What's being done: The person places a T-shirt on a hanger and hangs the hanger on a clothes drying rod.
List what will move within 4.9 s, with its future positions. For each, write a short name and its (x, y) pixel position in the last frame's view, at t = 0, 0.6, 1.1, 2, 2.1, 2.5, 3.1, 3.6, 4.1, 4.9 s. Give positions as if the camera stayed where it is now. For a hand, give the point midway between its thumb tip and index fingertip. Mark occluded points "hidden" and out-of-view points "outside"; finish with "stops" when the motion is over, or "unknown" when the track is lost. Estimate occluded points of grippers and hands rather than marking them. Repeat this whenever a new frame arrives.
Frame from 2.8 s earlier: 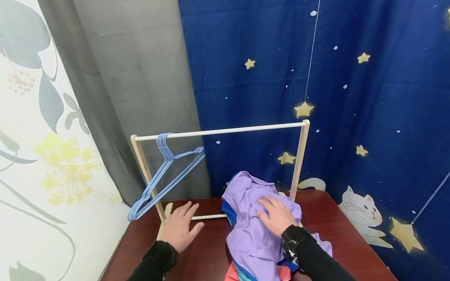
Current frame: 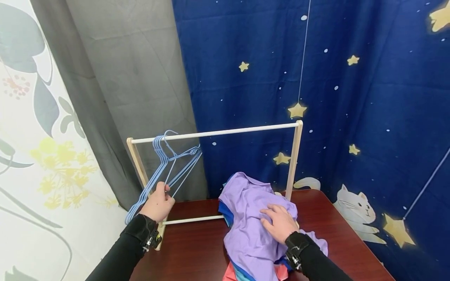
light blue wire hanger: (179, 166) (181, 175) (183, 186) (204, 199) (204, 200) (204, 200) (203, 200) (204, 201) (207, 202) (214, 202)
purple T-shirt: (255, 223) (255, 223) (255, 223) (262, 216) (262, 216) (263, 216) (267, 215) (256, 230) stops
left hand: (173, 195) (175, 206) (179, 220) (192, 231) (193, 231) (194, 231) (193, 233) (194, 233) (195, 235) (200, 234)
right hand: (265, 216) (261, 220) (252, 217) (230, 211) (230, 212) (232, 214) (237, 203) (245, 205) (248, 201) (260, 185)

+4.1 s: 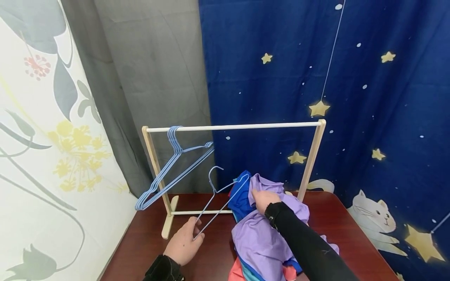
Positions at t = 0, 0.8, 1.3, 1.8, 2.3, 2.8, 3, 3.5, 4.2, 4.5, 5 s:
light blue wire hanger: (218, 197) (226, 199) (226, 205) (235, 208) (240, 206) (242, 202) (243, 199) (248, 192) (253, 191) (256, 189) (263, 187)
left hand: (205, 230) (211, 230) (209, 238) (215, 237) (220, 237) (226, 234) (229, 230) (238, 222) (238, 214) (234, 224) (239, 242)
right hand: (259, 199) (273, 184) (277, 184) (278, 180) (276, 183) (266, 184) (262, 184) (255, 184) (259, 182) (263, 180) (270, 180)

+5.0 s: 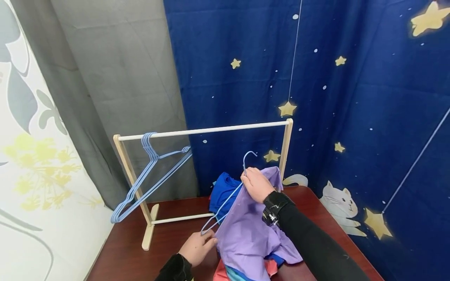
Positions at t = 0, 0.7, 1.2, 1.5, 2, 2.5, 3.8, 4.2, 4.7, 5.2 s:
light blue wire hanger: (240, 186) (240, 185) (236, 188) (236, 188) (242, 189) (241, 186) (229, 177) (233, 176) (267, 164) (282, 150)
purple T-shirt: (250, 224) (245, 226) (245, 228) (245, 228) (249, 229) (253, 224) (249, 218) (259, 205) (268, 215) (279, 204)
left hand: (220, 242) (205, 234) (218, 216) (225, 211) (222, 216) (220, 220) (218, 220) (234, 221) (265, 211) (252, 220)
right hand: (246, 178) (244, 181) (241, 184) (241, 186) (246, 184) (264, 179) (254, 179) (230, 198) (264, 179) (286, 163)

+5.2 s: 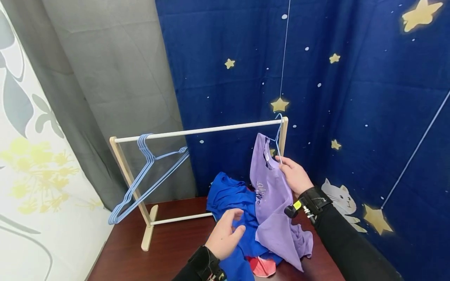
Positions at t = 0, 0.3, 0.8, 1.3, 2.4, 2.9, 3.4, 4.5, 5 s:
light blue wire hanger: hidden hidden hidden hidden (157, 168) (160, 169) (160, 166) (173, 197) (187, 200)
royal blue T-shirt: (238, 215) (238, 215) (238, 215) (238, 215) (238, 215) (238, 215) (238, 215) (238, 215) (223, 216)
left hand: (248, 219) (238, 220) (222, 219) (198, 221) (140, 188) (148, 194) (157, 192) (172, 229) (182, 230)
right hand: (281, 161) (287, 164) (278, 172) (259, 197) (258, 201) (257, 203) (257, 206) (239, 207) (217, 212)

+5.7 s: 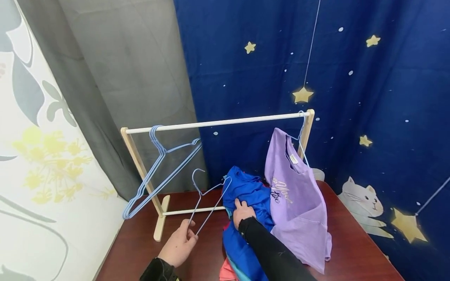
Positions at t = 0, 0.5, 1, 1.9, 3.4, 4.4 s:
light blue wire hanger: (204, 200) (200, 198) (203, 201) (211, 209) (228, 197) (233, 194)
royal blue T-shirt: (247, 218) (244, 222) (246, 226) stops
left hand: (200, 231) (197, 230) (197, 234) (203, 245) (218, 225) (223, 216)
right hand: (239, 216) (241, 194) (247, 189) (249, 182) (247, 184) (235, 184)

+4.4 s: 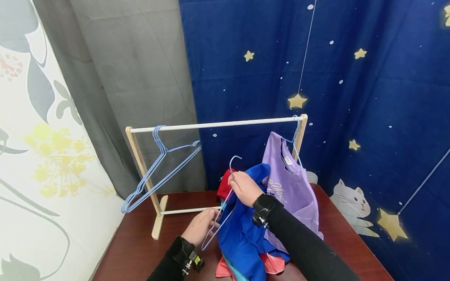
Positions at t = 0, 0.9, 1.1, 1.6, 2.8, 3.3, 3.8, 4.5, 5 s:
light blue wire hanger: (231, 192) (244, 183) (243, 184) (241, 186) (238, 183) (237, 185) (237, 188) (240, 184) (259, 166)
royal blue T-shirt: (243, 225) (244, 223) (244, 224) (242, 225) (242, 225) (240, 224) (240, 227) (244, 226) (256, 217)
left hand: (221, 213) (218, 238) (216, 237) (222, 211) (224, 219) (219, 222) (215, 225) (226, 222) (257, 215)
right hand: (233, 183) (248, 174) (249, 174) (243, 179) (247, 173) (266, 168) (277, 172) (254, 174) (259, 155)

